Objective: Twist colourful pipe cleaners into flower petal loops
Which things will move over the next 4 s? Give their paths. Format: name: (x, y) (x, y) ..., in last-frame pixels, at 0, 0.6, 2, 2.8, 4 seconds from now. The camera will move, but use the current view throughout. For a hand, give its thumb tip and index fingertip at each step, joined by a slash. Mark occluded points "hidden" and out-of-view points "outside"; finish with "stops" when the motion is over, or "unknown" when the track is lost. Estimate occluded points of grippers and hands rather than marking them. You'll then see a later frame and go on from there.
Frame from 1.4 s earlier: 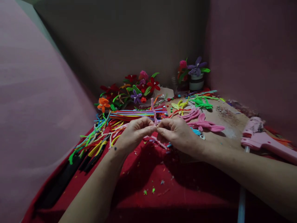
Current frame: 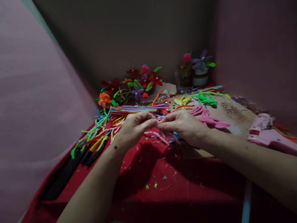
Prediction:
pink pipe cleaner petal: (158, 123) (159, 122) (161, 117) (162, 119) (165, 122)
left hand: (158, 122)/(158, 125) (170, 131)/(162, 124) (160, 119)/(160, 121) (160, 117)/(161, 123) (169, 136)/(167, 130)
right hand: (159, 127)/(159, 131) (162, 124)/(163, 128) (164, 118)/(167, 125) (162, 118)/(167, 125) (165, 114)/(168, 121)

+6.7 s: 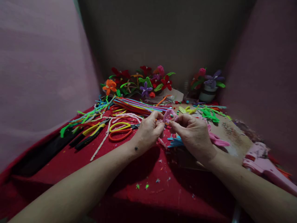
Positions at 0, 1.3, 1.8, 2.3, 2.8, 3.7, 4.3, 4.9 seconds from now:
pink pipe cleaner petal: (169, 116) (172, 123) (175, 121) (174, 117) (167, 126) (165, 129) (164, 128) (167, 126)
left hand: (165, 124)/(166, 122) (171, 125)/(168, 132) (171, 127)/(166, 133) (172, 127)/(169, 131) (167, 120)/(168, 120) (167, 125)/(164, 127) (164, 125)/(163, 126) (169, 125)/(168, 127)
right hand: (171, 122)/(172, 125) (176, 114)/(179, 120) (178, 112)/(181, 119) (174, 116)/(173, 123) (163, 127)/(166, 139) (162, 132)/(162, 140) (162, 133)/(166, 140) (163, 132)/(167, 139)

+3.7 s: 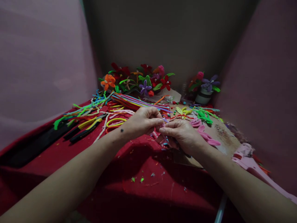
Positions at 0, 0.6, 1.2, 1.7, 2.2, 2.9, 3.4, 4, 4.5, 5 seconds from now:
pink pipe cleaner petal: (162, 126) (162, 125) (165, 123) (165, 124) (170, 119) (170, 119) (170, 118) (170, 119) (169, 118) (168, 121)
right hand: (160, 129)/(159, 136) (160, 130)/(163, 136) (161, 128)/(164, 135) (162, 127)/(163, 133) (165, 122)/(169, 129) (171, 116)/(168, 120) (169, 120)/(168, 121) (168, 126)/(166, 122) (167, 124)/(166, 122) (172, 114)/(171, 122)

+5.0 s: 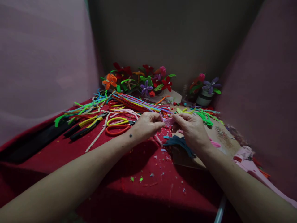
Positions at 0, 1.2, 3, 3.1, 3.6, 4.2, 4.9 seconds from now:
pink pipe cleaner petal: (168, 121) (168, 122) (167, 109) (169, 110) (173, 116) (173, 118) (177, 116)
left hand: (165, 125)/(163, 129) (167, 126)/(165, 129) (165, 116)/(162, 120) (167, 118)/(164, 121) (169, 124)/(166, 125) (164, 125)/(165, 128) (167, 125)/(162, 128)
right hand: (173, 115)/(172, 122) (173, 121)/(175, 121) (184, 123)/(179, 121) (175, 121)/(171, 121) (169, 121)/(170, 125) (167, 124)/(170, 127) (169, 123)/(168, 126)

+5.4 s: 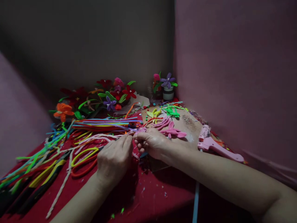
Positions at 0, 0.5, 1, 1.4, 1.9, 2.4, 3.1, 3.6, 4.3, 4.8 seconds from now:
pink pipe cleaner petal: (140, 131) (138, 132) (139, 132) (137, 132) (128, 123) (157, 123) (161, 128) stops
bundle of multicoloured straight pipe cleaners: (108, 125) (108, 125) (108, 125) (108, 125) (108, 125) (108, 125) (108, 125) (108, 125) (99, 128) (96, 109)
left hand: (130, 144)/(132, 141) (134, 143)/(136, 149) (134, 143)/(135, 141) (135, 139)/(134, 146) (125, 134)/(125, 137) (157, 123)/(156, 126) (101, 126)/(104, 125) (94, 139)/(99, 137) (98, 142)/(100, 140) (95, 143)/(99, 141)
right hand: (133, 138)/(136, 139) (135, 139)/(134, 142) (137, 136)/(137, 140) (139, 125)/(138, 137) (140, 133)/(135, 136) (123, 178)/(133, 171) (130, 181)/(138, 178) (137, 120)/(141, 129) (119, 131)/(120, 126) (117, 113)/(117, 113)

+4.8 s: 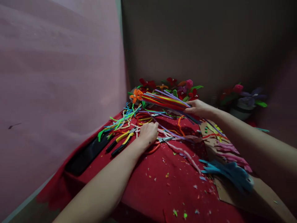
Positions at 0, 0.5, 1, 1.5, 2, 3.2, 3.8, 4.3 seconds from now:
bundle of multicoloured straight pipe cleaners: (166, 102) (164, 99) (162, 98) (162, 106) (162, 111) (162, 112) (166, 115) (166, 115)
left hand: (156, 129)/(157, 129) (157, 129)/(156, 130) (156, 127)/(156, 126) (156, 130)/(157, 130) (154, 129)/(155, 130) (158, 128)/(157, 127) (224, 186)/(239, 167) (198, 153)/(201, 137)
right hand: (184, 111)/(181, 111) (184, 110)/(180, 108) (180, 109)/(177, 107) (181, 114)/(177, 111) (179, 119)/(178, 114) (182, 125)/(178, 126) (165, 122)/(164, 126) unknown

